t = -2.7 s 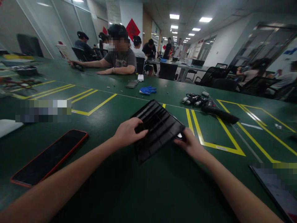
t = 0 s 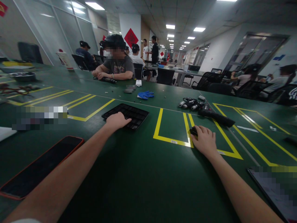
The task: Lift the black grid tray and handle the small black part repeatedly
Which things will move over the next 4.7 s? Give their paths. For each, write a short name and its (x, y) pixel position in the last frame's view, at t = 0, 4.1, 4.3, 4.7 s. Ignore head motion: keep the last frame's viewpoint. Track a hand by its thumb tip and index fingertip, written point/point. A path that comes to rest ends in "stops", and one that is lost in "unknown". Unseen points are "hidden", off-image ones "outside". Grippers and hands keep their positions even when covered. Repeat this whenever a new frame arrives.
black grid tray: (127, 116) (151, 130) (123, 114) (116, 115)
small black part: (195, 131) (176, 139) (188, 130) (191, 132)
left hand: (132, 119)/(121, 119) (142, 133)/(137, 128) (126, 117)/(118, 119) (127, 120)/(130, 114)
right hand: (192, 134)/(194, 126) (176, 138)/(172, 129) (187, 132)/(185, 124) (177, 136)/(180, 124)

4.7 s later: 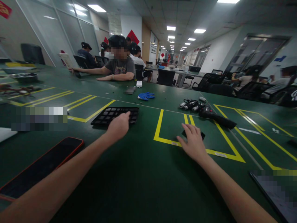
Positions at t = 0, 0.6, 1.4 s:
left hand: (128, 121)/(130, 115) (161, 174)/(170, 160) (132, 124)/(133, 124)
right hand: (178, 137)/(180, 125) (185, 135)/(187, 126) (189, 135)/(189, 128)

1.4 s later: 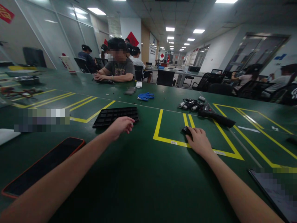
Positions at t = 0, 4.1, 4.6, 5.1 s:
black grid tray: (117, 117) (162, 158) (156, 149) (152, 141)
left hand: (131, 124)/(133, 124) (146, 150)/(140, 155) (142, 145)/(140, 143) (141, 144)/(138, 136)

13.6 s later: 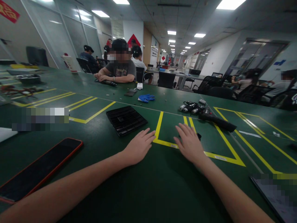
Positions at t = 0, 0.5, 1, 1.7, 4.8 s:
black grid tray: (126, 120) (126, 120) (126, 120) (127, 122) (166, 151)
small black part: (196, 136) (184, 135) (184, 135) (185, 134) hidden
left hand: (151, 147)/(157, 139) (158, 172)/(169, 162) (142, 142)/(146, 143) (125, 123)/(119, 122) (152, 145)/(150, 148)
right hand: (176, 139)/(175, 128) (184, 137)/(184, 130) stops

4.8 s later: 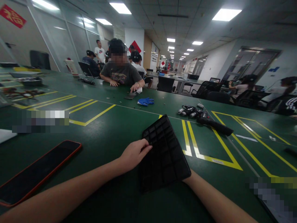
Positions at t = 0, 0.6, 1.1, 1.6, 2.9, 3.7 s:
black grid tray: (163, 154) (164, 154) (140, 128) (119, 124) stops
small black part: hidden hidden (171, 139) (182, 138) stops
left hand: (151, 147)/(148, 151) (152, 157)/(151, 143) (136, 129)/(131, 128) (122, 122)/(124, 118) (138, 153)/(145, 150) (126, 126)/(116, 128)

